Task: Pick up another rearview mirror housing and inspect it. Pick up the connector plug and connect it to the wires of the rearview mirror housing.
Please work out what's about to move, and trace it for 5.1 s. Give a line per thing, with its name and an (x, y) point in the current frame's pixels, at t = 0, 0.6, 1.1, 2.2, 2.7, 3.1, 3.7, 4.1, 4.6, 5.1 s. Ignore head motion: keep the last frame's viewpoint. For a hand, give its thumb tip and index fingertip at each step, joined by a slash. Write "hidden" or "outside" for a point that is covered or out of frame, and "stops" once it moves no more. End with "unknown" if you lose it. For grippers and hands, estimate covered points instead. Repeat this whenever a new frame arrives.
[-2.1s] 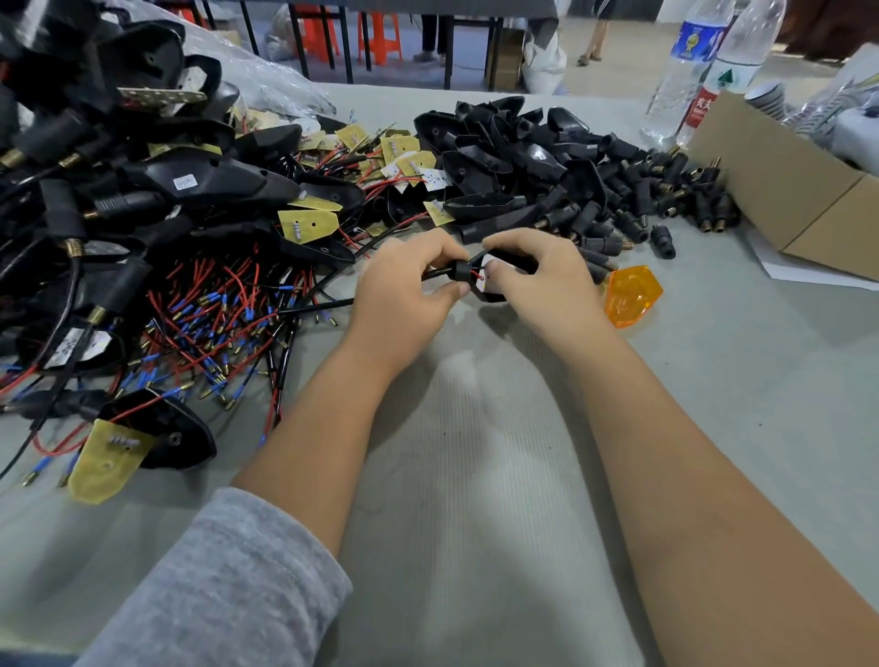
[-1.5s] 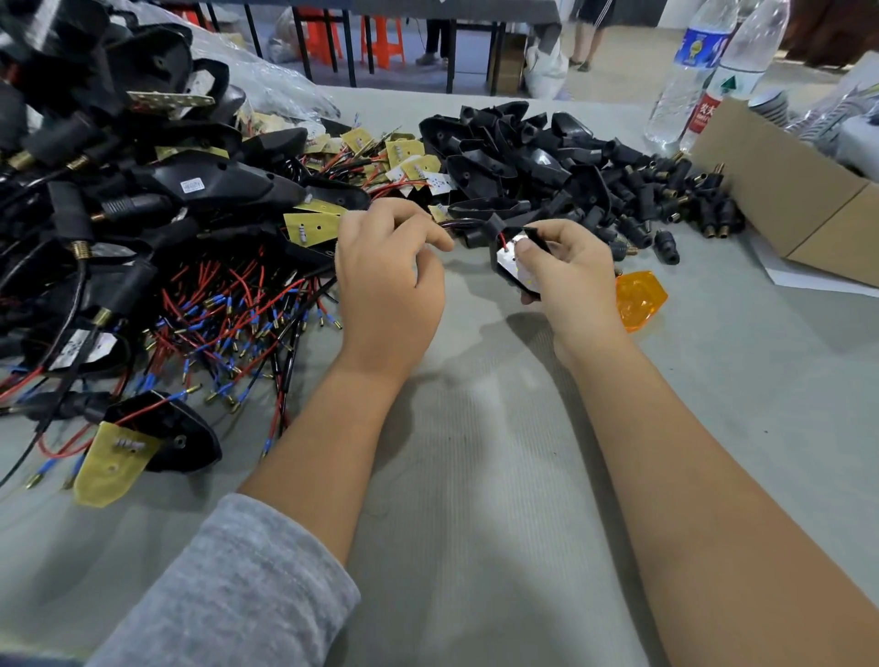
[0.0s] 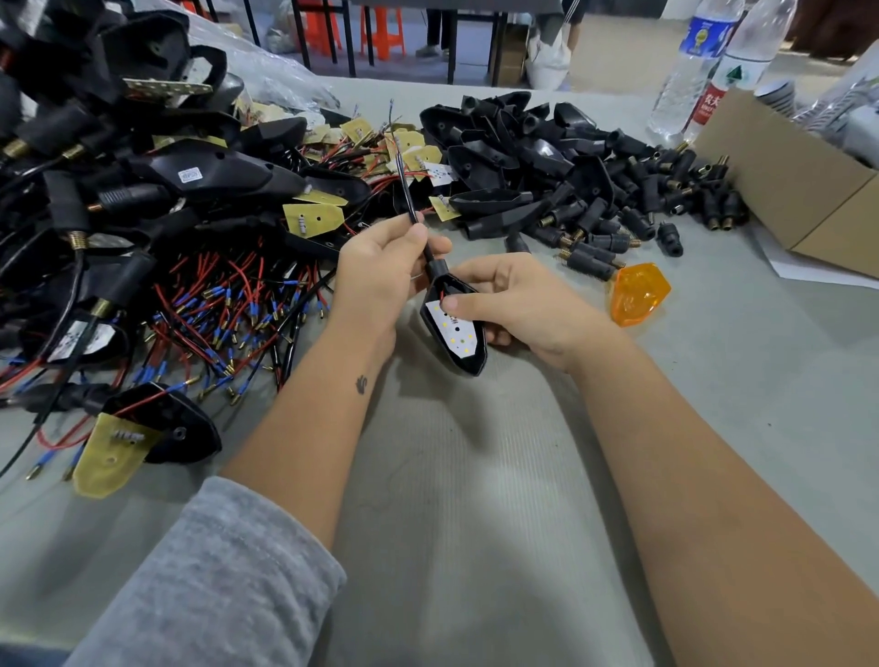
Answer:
black mirror housing with white LED board: (455, 327) (458, 384) (459, 406) (515, 455) (509, 468) (511, 479) (514, 490) stops
black connector plug with brass thread: (516, 243) (516, 243) (516, 243) (505, 257) (499, 272) (494, 267) (496, 242) (478, 251) (519, 223) (517, 227)
left hand: (416, 229)/(436, 226) (378, 254)/(390, 225) (417, 248)/(433, 225) (401, 232)/(421, 232) (420, 240)/(436, 236) (412, 244)/(424, 237) (441, 250)/(427, 269) (447, 238)/(454, 232) (460, 232)/(460, 237) (447, 230)/(444, 241)
right hand: (444, 305)/(431, 295) (434, 356)/(441, 358) (417, 299)/(438, 317) (500, 263)/(494, 260) (493, 272)/(490, 256) (491, 246)/(487, 242) (504, 223)/(489, 216) (482, 234)/(470, 217) (535, 205)/(522, 199) (534, 206)/(519, 204)

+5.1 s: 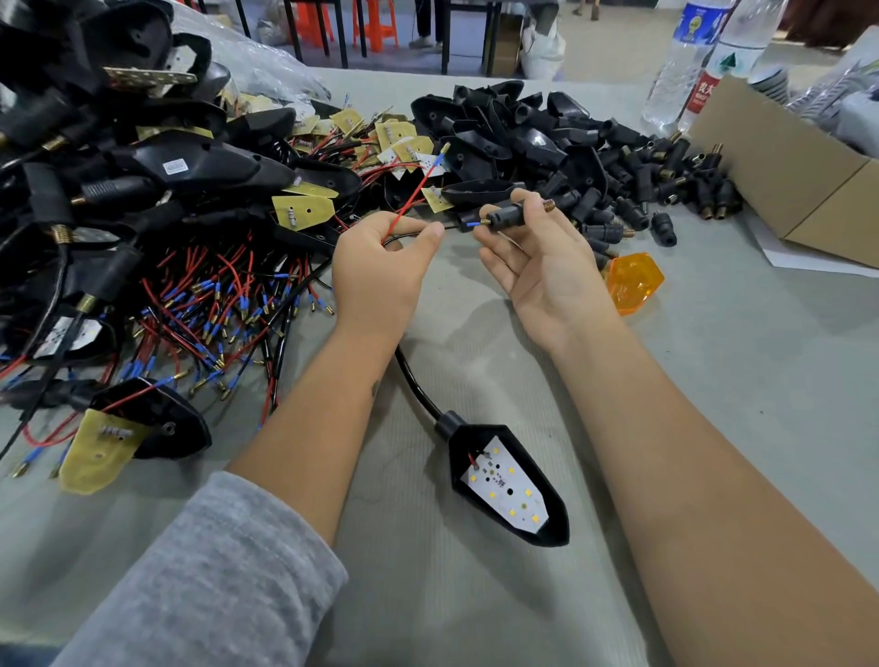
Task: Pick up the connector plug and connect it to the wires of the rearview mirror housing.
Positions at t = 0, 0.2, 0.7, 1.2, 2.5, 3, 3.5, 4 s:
black mirror housing with white LED board: (507, 484) (506, 485) (515, 494) (517, 503) (530, 556) (544, 543) stops
black connector plug with brass thread: (508, 216) (502, 216) (484, 221) (459, 237) (502, 233) (490, 235) (480, 234) (489, 228)
left hand: (439, 220)/(435, 231) (435, 219)/(431, 230) (425, 229)/(437, 232) (423, 234)/(438, 232) (421, 243)/(457, 226) (435, 244)/(451, 248) (436, 231)/(441, 243) (423, 223)/(432, 234)
right hand: (526, 195)/(511, 193) (517, 201)/(508, 190) (487, 216)/(481, 205) (464, 236)/(451, 226) (542, 209)/(503, 216) (528, 206)/(491, 217) (509, 207)/(476, 217) (520, 206)/(487, 212)

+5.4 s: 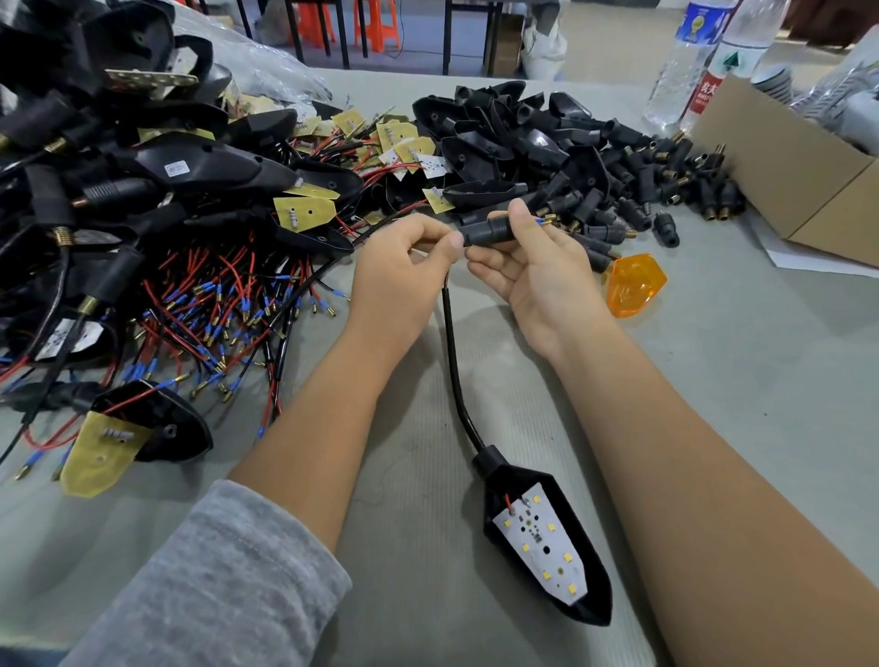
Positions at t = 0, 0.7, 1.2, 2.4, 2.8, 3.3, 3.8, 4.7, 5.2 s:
black mirror housing with white LED board: (545, 542) (536, 532) (532, 527) (464, 468) (448, 435) (440, 398) (430, 377) (437, 346) (445, 318)
black connector plug with brass thread: (489, 231) (490, 231) (492, 233) (498, 237) (499, 241) (517, 237) (500, 239) (500, 243) (507, 232)
left hand: (451, 233)/(460, 245) (465, 241)/(471, 251) (471, 257)/(479, 261) (471, 250)/(464, 264) (470, 268)/(480, 283) (475, 264)/(482, 297) (478, 260)/(482, 295) (471, 264)/(488, 288) (467, 256)/(487, 276)
right hand: (510, 205)/(485, 222) (488, 221)/(488, 221) (484, 217)/(483, 233) (490, 219)/(489, 233) (492, 222)/(494, 232) (516, 214)/(515, 221) (501, 213)/(495, 224) (490, 227)/(491, 235) (505, 211)/(502, 218)

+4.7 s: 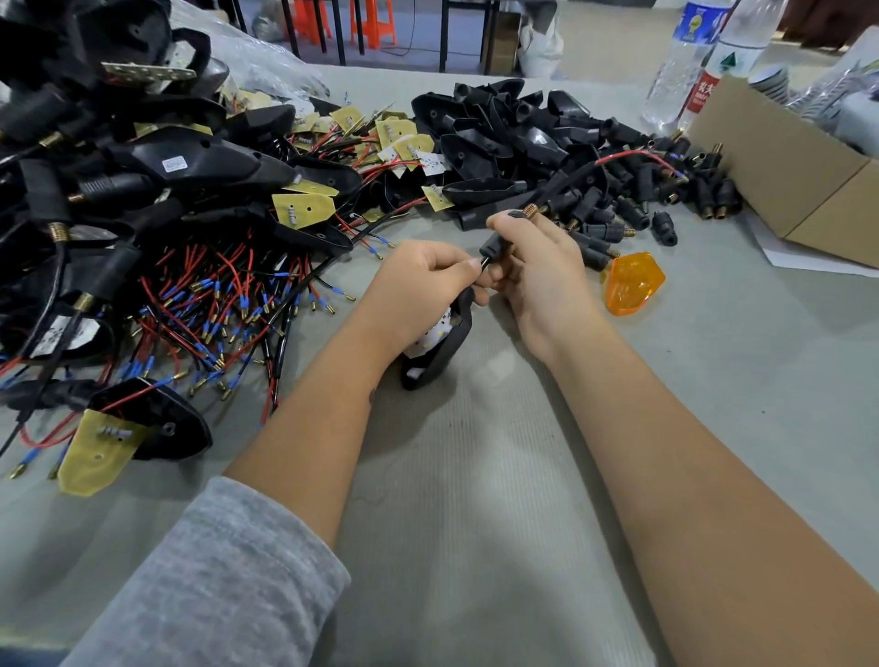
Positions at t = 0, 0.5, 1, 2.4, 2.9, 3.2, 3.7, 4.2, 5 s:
black mirror housing with white LED board: (437, 344) (445, 316) (449, 285) (445, 299) (439, 316) (438, 313) (444, 277) (437, 285) (431, 293)
black connector plug with brass thread: (500, 241) (508, 230) (509, 225) (490, 232) (508, 227) (488, 233) (510, 219) (495, 270) (475, 266)
left hand: (472, 262)/(488, 286) (467, 253)/(488, 274) (443, 231)/(470, 244) (460, 245)/(471, 258) (465, 250)/(469, 262) (464, 247)/(471, 252) (446, 228)/(451, 233) (428, 251)/(455, 240) (431, 263)/(450, 263)
right hand: (491, 225)/(491, 232) (506, 209)/(503, 215) (511, 205)/(506, 208) (484, 217)/(477, 221) (514, 204)/(505, 210) (486, 213)/(482, 222) (520, 200)/(506, 208) (495, 230)/(489, 255) (445, 268)/(441, 252)

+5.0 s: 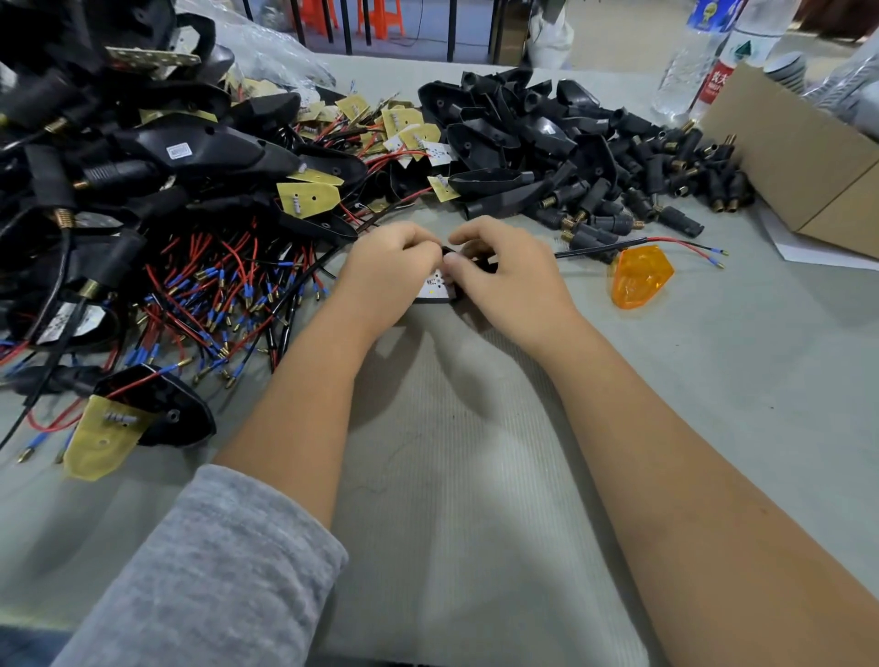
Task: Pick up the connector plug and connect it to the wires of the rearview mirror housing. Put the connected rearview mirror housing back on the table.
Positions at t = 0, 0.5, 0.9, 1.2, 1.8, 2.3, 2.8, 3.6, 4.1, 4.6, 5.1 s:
black mirror housing with white LED board: (435, 283) (437, 272) (424, 244) (389, 205) (355, 192) (356, 189) (401, 135) outside outside hidden hidden
black connector plug with brass thread: (481, 257) (495, 266) (498, 239) (479, 227) (448, 219) (451, 215) (499, 159) outside outside hidden hidden
left hand: (436, 253)/(455, 253) (446, 274)/(452, 264) (424, 250)/(434, 216) (398, 215)/(380, 178) (333, 175)/(347, 185) (333, 185)/(341, 180) (420, 199)/(447, 201) (243, 138)/(261, 164) (4, 79)/(28, 140) outside (397, 205)/(417, 214)
right hand: (450, 258)/(446, 243) (515, 264)/(503, 251) (515, 246)/(504, 230) (511, 248)/(495, 210) (491, 229)/(480, 231) (494, 221)/(495, 238) (553, 171)/(543, 182) (268, 26)/(250, 24) (45, 3)/(35, 29) (294, 158)/(272, 177) (445, 244)/(430, 256)

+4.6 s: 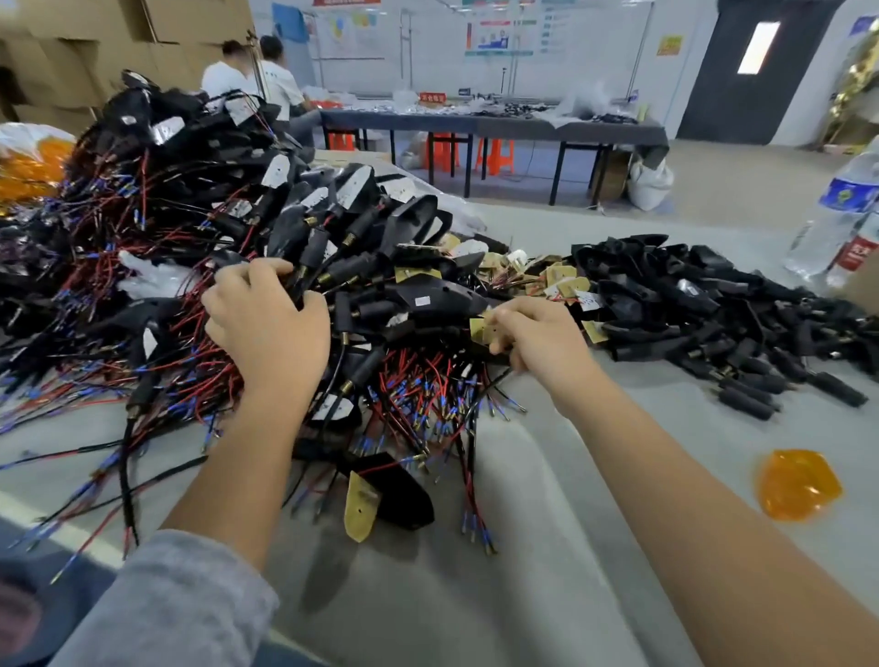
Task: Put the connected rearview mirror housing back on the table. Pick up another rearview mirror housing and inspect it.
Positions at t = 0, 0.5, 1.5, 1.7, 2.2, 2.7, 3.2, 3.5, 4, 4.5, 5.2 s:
yellow circuit board with cable: (595, 331) (595, 331) (665, 342) (679, 340) (827, 372) (790, 368) (874, 419) outside outside outside outside
left hand: (305, 293)/(289, 273) (574, 354)/(589, 362) (608, 373)/(631, 365) (600, 374)/(622, 352) (605, 379)/(602, 385) (615, 364)/(613, 374) (600, 376)/(603, 385) (603, 372)/(602, 384) (617, 378)/(613, 390) (636, 377)/(637, 385) (623, 400)/(631, 401)
right hand: (501, 313)/(486, 326) (604, 386)/(594, 396) (639, 356)/(621, 361) (673, 353)/(640, 363) (765, 362)/(733, 357) (741, 353)/(725, 361) (788, 368)/(760, 366) (784, 365)/(772, 361) (739, 353)/(717, 356) (685, 353)/(663, 363) (723, 356)/(686, 366)

